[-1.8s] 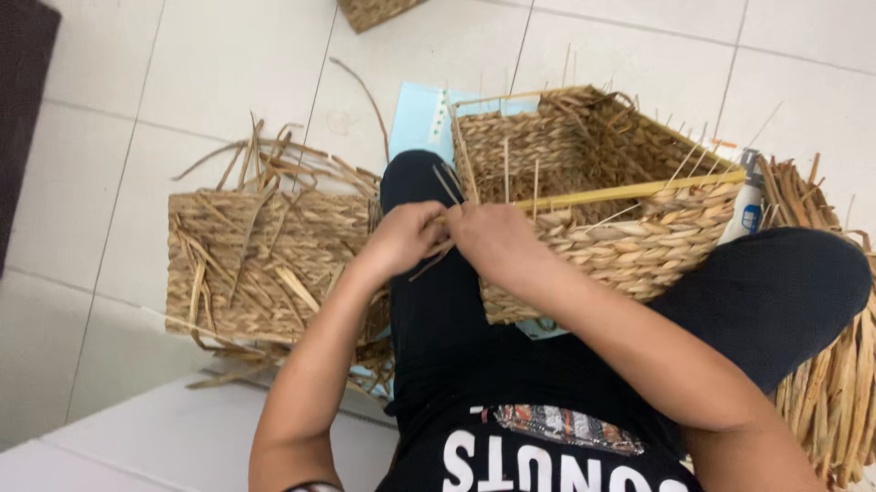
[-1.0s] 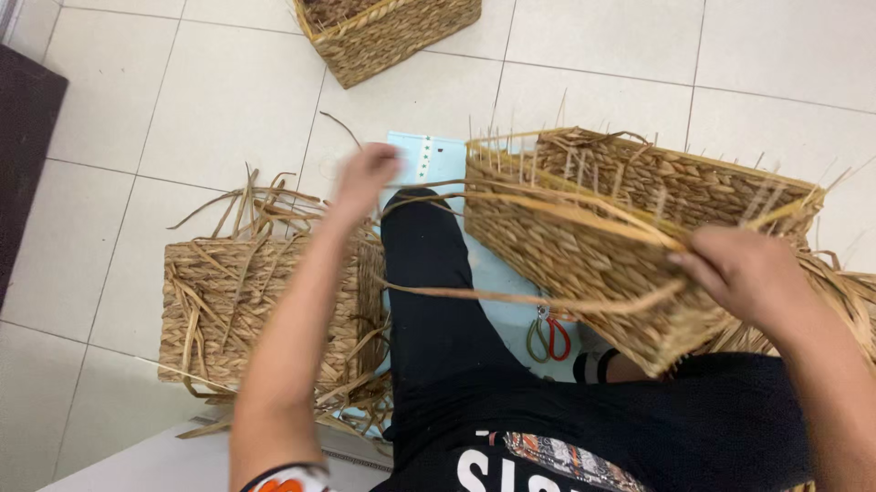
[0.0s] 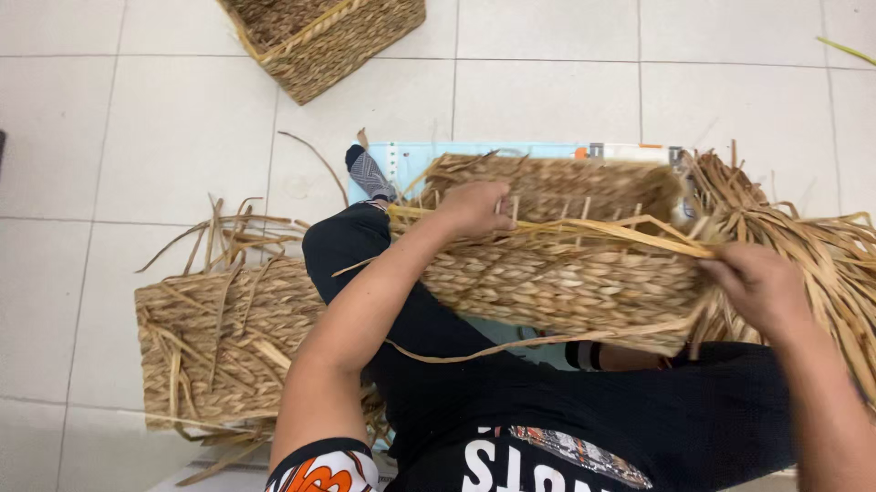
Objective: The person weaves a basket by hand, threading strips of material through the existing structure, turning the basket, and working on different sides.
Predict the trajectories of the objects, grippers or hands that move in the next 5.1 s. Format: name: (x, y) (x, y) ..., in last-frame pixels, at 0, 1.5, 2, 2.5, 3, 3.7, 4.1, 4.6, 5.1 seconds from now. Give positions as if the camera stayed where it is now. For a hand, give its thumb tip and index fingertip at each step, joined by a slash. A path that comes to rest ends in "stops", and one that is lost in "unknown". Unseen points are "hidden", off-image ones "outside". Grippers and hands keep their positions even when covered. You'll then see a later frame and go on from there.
unfinished woven basket with upright stakes: (554, 249) (498, 243) (494, 247) (499, 244) (499, 243) (500, 247) (498, 245) (503, 239) (511, 237)
long dried weaving strands: (582, 232) (526, 238) (528, 208) (495, 236) (467, 280) (512, 255) (490, 254) stops
left hand: (510, 226)/(495, 210) (619, 283)/(616, 281) (623, 281)/(630, 247) (588, 270)/(597, 263) (546, 292)/(582, 277) (478, 259)/(485, 242) (621, 322)/(612, 314) (590, 295)/(594, 290) (586, 270)/(600, 259)
right hand: (698, 268)/(705, 264) (644, 285)/(644, 273) (624, 284)/(633, 278) (628, 285)/(629, 276) (631, 271)/(631, 270) (631, 267)/(627, 266) (628, 268)/(627, 268) (628, 268)/(626, 265) (616, 285)/(613, 268)

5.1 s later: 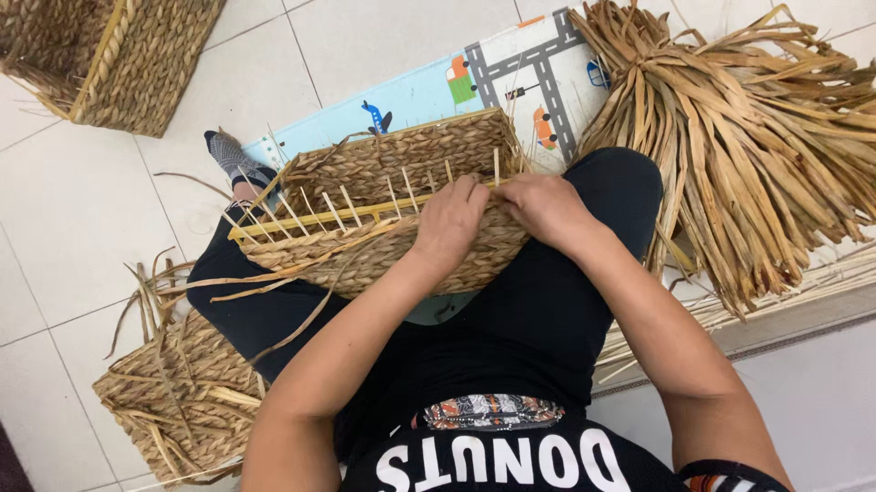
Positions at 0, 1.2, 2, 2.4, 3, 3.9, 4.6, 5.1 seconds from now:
unfinished woven basket with upright stakes: (383, 206) (385, 211) (407, 214) (419, 213) (432, 195) (351, 266) (385, 239) (384, 228)
long dried weaving strands: (370, 235) (361, 259) (396, 271) (416, 274) (425, 259) (359, 328) (391, 299) (376, 304)
single dried straw strip: hidden hidden hidden hidden (293, 385) (351, 373) (366, 280) (380, 266)
left hand: (473, 206)/(481, 191) (471, 214)/(476, 201) (236, 357)/(238, 349) (214, 447)/(216, 446) (295, 392)/(285, 398) (322, 401)/(315, 401) (269, 299)/(259, 289) (484, 238)/(487, 228)
right hand: (507, 211)/(497, 194) (507, 192)/(505, 185) (523, 185)/(518, 183) (532, 187)/(531, 188) (555, 178)/(548, 171) (397, 360)/(385, 342) (543, 204)/(527, 204) (542, 213)/(541, 203)

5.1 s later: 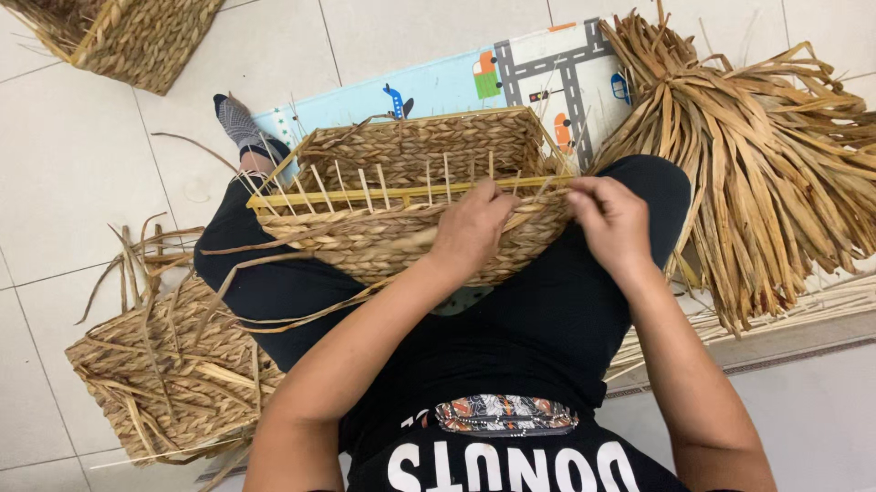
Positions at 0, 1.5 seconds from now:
long dried weaving strands: (397, 273) (370, 260)
single dried straw strip: (404, 235) (390, 258)
left hand: (512, 214)/(516, 205) (488, 210)/(491, 201)
right hand: (573, 194)/(572, 184) (532, 182)/(542, 190)

